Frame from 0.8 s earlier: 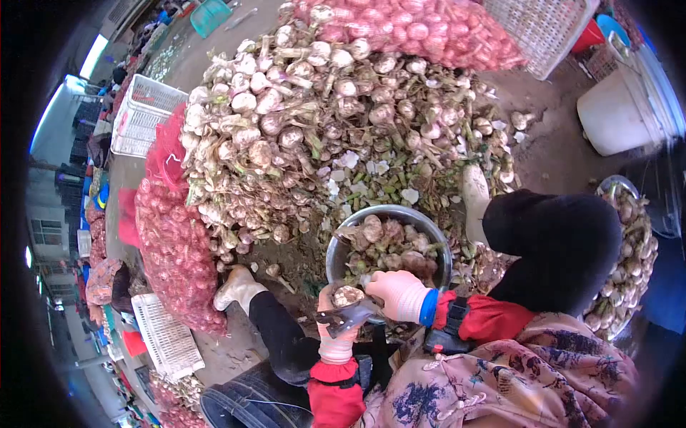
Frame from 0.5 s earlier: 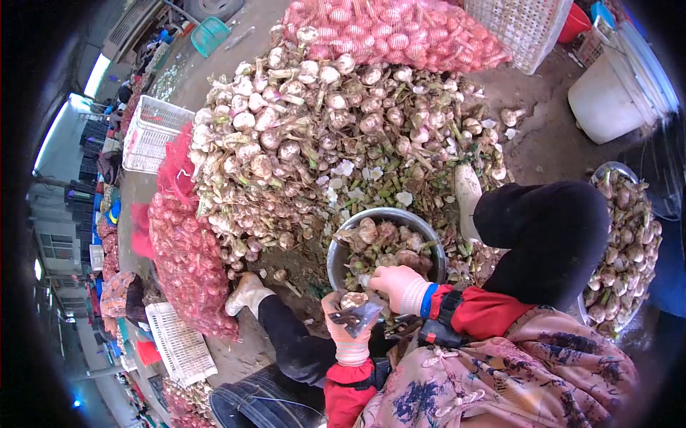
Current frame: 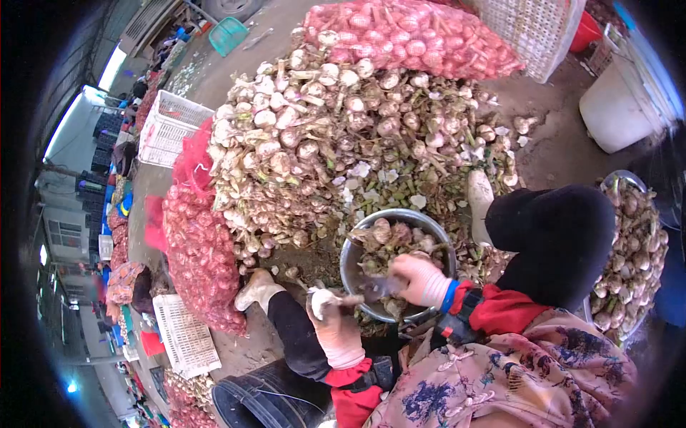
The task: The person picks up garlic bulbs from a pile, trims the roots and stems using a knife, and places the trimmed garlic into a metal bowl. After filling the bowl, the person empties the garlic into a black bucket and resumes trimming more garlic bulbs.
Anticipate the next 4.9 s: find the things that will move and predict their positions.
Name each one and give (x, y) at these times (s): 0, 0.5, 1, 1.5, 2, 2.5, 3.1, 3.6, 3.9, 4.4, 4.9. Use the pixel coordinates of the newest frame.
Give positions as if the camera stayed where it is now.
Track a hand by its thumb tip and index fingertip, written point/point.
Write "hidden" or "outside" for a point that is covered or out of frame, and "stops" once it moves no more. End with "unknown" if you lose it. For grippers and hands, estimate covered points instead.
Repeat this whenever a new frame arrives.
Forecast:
trimming knife: (377, 285) (397, 259) (396, 232) (378, 253) (359, 309) (373, 304) (362, 289) (395, 279) (393, 231) (387, 232) (383, 267)
garlic bulb with stem: (324, 303) (344, 296) hidden hidden hidden hidden hidden hidden hidden hidden hidden
garlic bulb with stem: (293, 272) (293, 272) (293, 272) (296, 245) (354, 293) (363, 296) (333, 298) (313, 271) hidden hidden hidden
garlic bulb with stem: (300, 238) (300, 238) (300, 238) (300, 238) (300, 238) (300, 238) (300, 238) (300, 238) (300, 238) (312, 251) (330, 269)
left hand: (334, 302)/(324, 292) (356, 300)/(352, 286) (292, 269)/(279, 276) (302, 247)/(291, 245) (376, 304)/(350, 285) (387, 305)/(355, 288) (335, 304)/(337, 293) (316, 277)/(314, 269) (327, 261)/(313, 260) (316, 242)/(300, 241) (344, 276)/(318, 258)
right hand: (397, 286)/(392, 277) (405, 265)/(404, 250) (389, 257)/(390, 248) (374, 269)/(375, 261) (392, 299)/(383, 291) (402, 285)/(395, 278) (379, 295)/(376, 287) (394, 286)/(392, 278) (383, 264)/(383, 256) (378, 262)/(377, 256) (381, 278)/(380, 269)

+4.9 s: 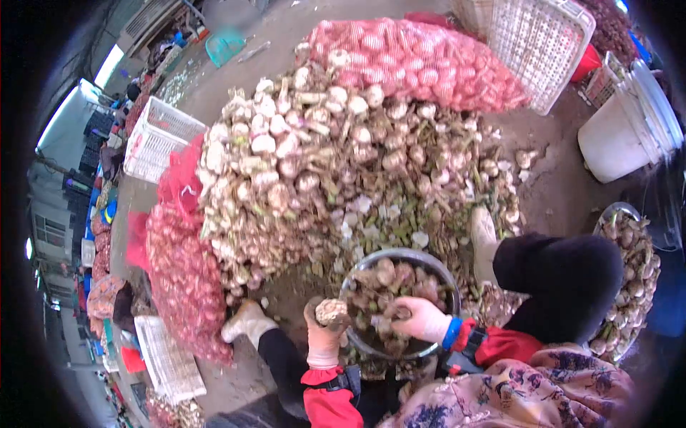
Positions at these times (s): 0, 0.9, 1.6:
trimming knife: (392, 315) (407, 292) (411, 294)
garlic bulb with stem: (331, 312) (344, 358) (360, 332)
left hand: (347, 320)/(318, 301) (370, 358)/(334, 343) (375, 336)/(362, 323)
right hand: (391, 326)/(389, 316) (417, 303)/(416, 294) (408, 306)/(408, 292)

